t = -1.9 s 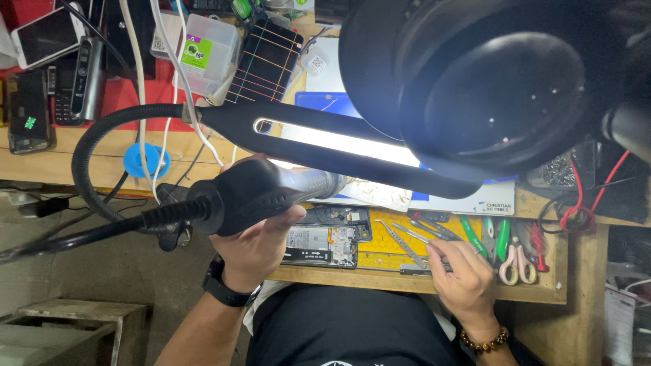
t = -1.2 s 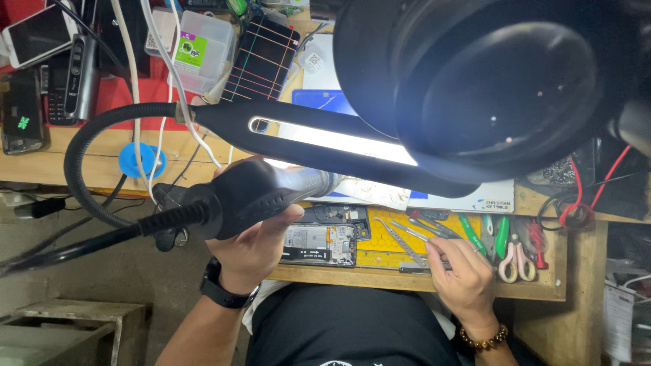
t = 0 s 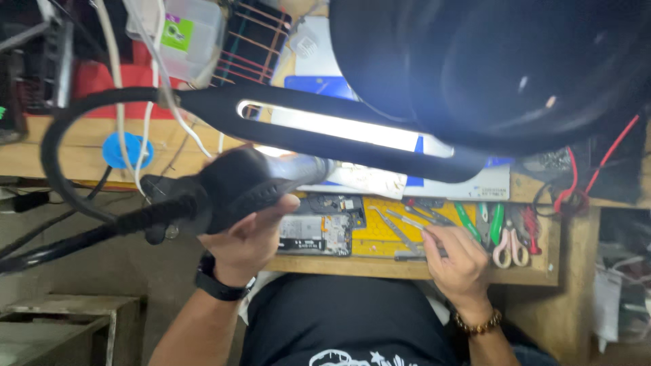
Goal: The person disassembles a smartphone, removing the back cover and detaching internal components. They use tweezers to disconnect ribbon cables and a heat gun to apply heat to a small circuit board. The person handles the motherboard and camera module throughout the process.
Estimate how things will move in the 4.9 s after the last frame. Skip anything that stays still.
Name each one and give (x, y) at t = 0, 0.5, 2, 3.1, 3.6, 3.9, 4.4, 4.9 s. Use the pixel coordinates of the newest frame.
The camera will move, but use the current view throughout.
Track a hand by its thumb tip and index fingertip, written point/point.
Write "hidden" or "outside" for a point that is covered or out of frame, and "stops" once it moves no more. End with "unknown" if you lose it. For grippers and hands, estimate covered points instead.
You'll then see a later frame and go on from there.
black hot air gun: (244, 185) (229, 204) (231, 201) (227, 189) (224, 189) (219, 188) (207, 185) (202, 182)
metal tweezers: hidden hidden (419, 255) (402, 221) (396, 206) (381, 180) (375, 171) (359, 186)
small circuit board: hidden (351, 173) (351, 173) (351, 173) (351, 173) (351, 173) (351, 173) (339, 178)
left hand: (293, 198)/(267, 177) (280, 221)/(254, 205) (281, 218)/(260, 204) (276, 209)/(253, 196) (274, 209)/(254, 194) (269, 213)/(247, 194) (256, 207)/(237, 191) (255, 202)/(236, 191)
right hand: (430, 231)/(432, 225) (443, 234)/(445, 228) (420, 254)/(425, 250) (396, 221)/(397, 205) (394, 207)/(399, 205) (385, 182)/(385, 176) (357, 181)/(367, 153) (336, 203)/(357, 175)

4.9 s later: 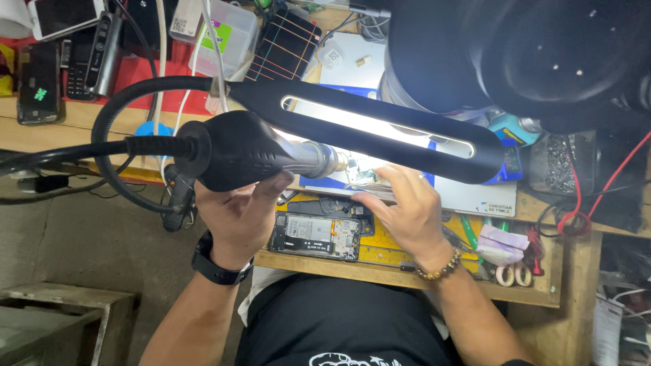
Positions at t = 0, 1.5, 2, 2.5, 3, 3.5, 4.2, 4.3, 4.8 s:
black hot air gun: (246, 151) (250, 167) (252, 171) (259, 173) (257, 170) (260, 173) (257, 173) (264, 176) (264, 178)
metal tweezers: (378, 182) (413, 184) (414, 184) (412, 185) (412, 185) (412, 184) hidden hidden hidden
left hand: (290, 177)/(275, 164) (293, 189)/(281, 177) (293, 191)/(278, 185) (299, 195)/(287, 186) (299, 190)/(287, 181) (302, 192)/(290, 182) (299, 196)/(288, 184) (306, 196)/(292, 182) (308, 198)/(294, 182)
right hand: (355, 197)/(378, 171) (411, 185)/(415, 172) (411, 184)/(420, 184) (411, 183)/(414, 182) stops

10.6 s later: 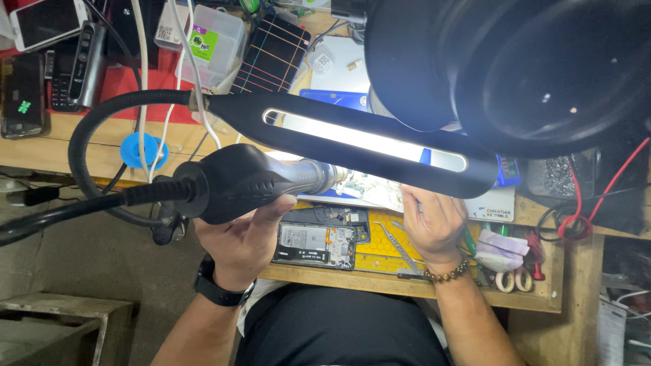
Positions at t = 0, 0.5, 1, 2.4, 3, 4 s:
black hot air gun: (243, 183) (247, 183) (255, 186) (227, 175) stops
left hand: (288, 203)/(271, 186) (291, 204)/(277, 190) (297, 206)/(286, 191) (274, 197)/(261, 192) (279, 201)/(264, 195) (278, 198)/(264, 199)

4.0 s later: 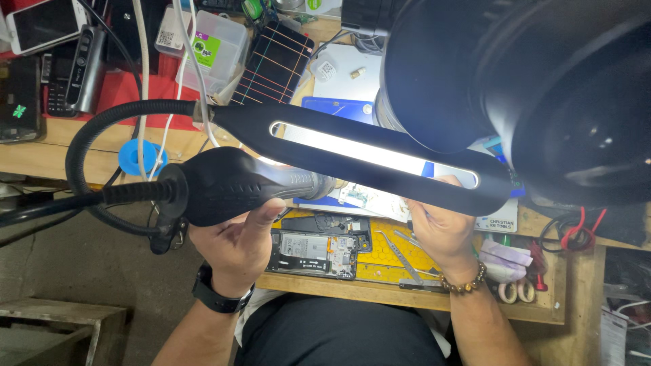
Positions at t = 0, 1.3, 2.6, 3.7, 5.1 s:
black hot air gun: (231, 185) (229, 190) (231, 192) (226, 194) (238, 200)

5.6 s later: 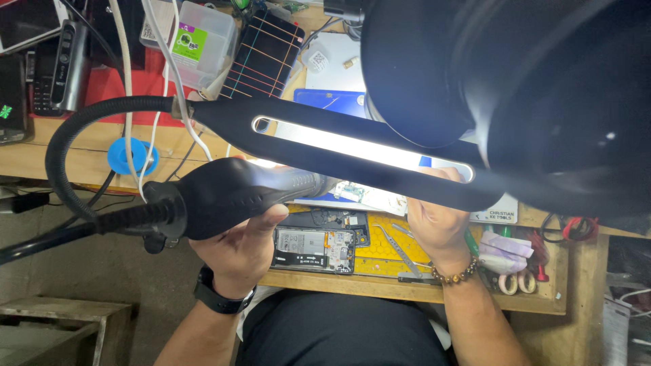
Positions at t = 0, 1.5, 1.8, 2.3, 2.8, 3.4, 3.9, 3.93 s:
black hot air gun: (232, 196) (236, 202) (224, 202) (228, 197) (226, 202) (213, 205) stops
left hand: (284, 213)/(263, 200) (287, 219)/(253, 190) (276, 218)/(249, 194) (279, 214)/(256, 197) (276, 217)/(248, 195) (265, 216)/(227, 193) (274, 211)/(250, 203) (274, 213)/(249, 204)

